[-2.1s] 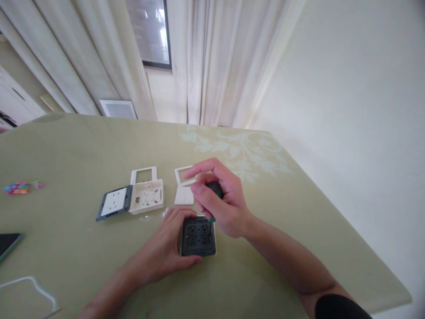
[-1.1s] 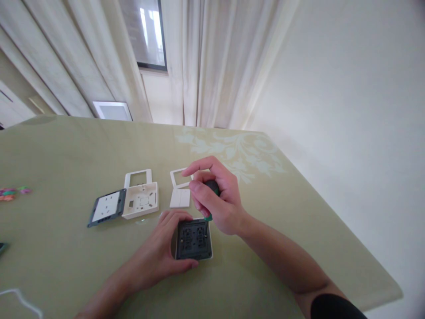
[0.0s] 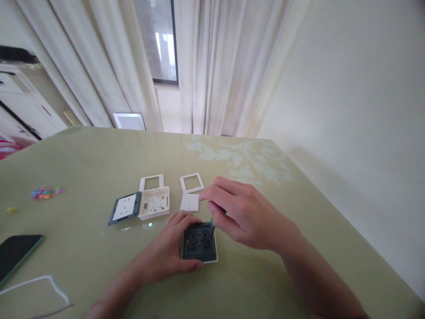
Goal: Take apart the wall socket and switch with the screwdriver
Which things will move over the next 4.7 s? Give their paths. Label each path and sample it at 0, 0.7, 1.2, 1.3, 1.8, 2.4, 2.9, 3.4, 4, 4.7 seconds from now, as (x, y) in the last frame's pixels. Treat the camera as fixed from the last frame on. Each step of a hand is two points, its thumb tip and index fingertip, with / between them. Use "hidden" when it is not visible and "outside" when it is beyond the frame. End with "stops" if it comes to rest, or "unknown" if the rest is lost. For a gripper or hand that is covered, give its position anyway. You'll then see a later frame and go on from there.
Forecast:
green-handled screwdriver: (214, 219) (217, 227) (223, 231) (223, 228) (244, 193) (233, 215) (243, 215) (246, 231) (236, 247) (242, 252)
dark gray switch module: (200, 243) (197, 242) (194, 243) (195, 243) (195, 239) (197, 228) (216, 216) (218, 210) (208, 221) (210, 227)
white square mounting box: (201, 248) (198, 250) (195, 251) (196, 252) (199, 256) (186, 249) stops
left hand: (198, 261)/(203, 225) (196, 264)/(202, 228) (196, 261)/(199, 226) (195, 261)/(200, 225) (195, 257)/(196, 221) (200, 243)/(196, 208) (224, 228)/(217, 198) (200, 201)/(212, 199) (200, 210)/(205, 190) (203, 213)/(209, 197)
right hand: (210, 208)/(202, 208) (215, 226)/(199, 216) (215, 219)/(210, 208) (215, 228)/(203, 214) (254, 184)/(249, 176) (223, 217)/(226, 224) (232, 217)/(228, 212) (229, 228)/(233, 227) (226, 242)/(223, 222) (231, 247)/(225, 226)

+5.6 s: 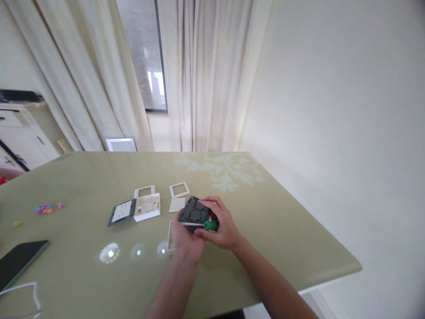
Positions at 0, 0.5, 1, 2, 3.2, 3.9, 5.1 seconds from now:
green-handled screwdriver: (207, 225) (213, 218) (218, 207) (229, 198) (218, 207) (226, 208) (234, 199)
dark gray switch module: (195, 214) (198, 212) (203, 205) (216, 192) (214, 196) (197, 188) (197, 188)
left hand: (188, 207)/(191, 197) (194, 205)/(195, 197) (206, 202)/(207, 199) (184, 171)/(183, 173) (217, 208)/(222, 186) (193, 233)/(196, 207) (193, 213)/(202, 206)
right hand: (195, 231)/(198, 203) (202, 221)/(202, 204) (207, 207)/(207, 201) (220, 192)/(216, 194) (216, 191)/(212, 196) (223, 191)/(218, 195) (241, 185)/(231, 190)

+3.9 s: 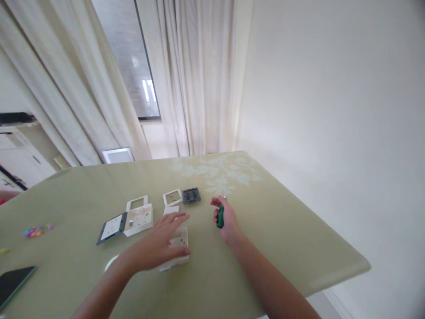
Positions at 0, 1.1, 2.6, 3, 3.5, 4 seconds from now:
green-handled screwdriver: (221, 213) (229, 202) (227, 205) stops
left hand: (187, 243)/(190, 214) (188, 221)/(197, 212) stops
right hand: (217, 195)/(213, 200) (234, 187)/(225, 193) (229, 189)/(221, 198) stops

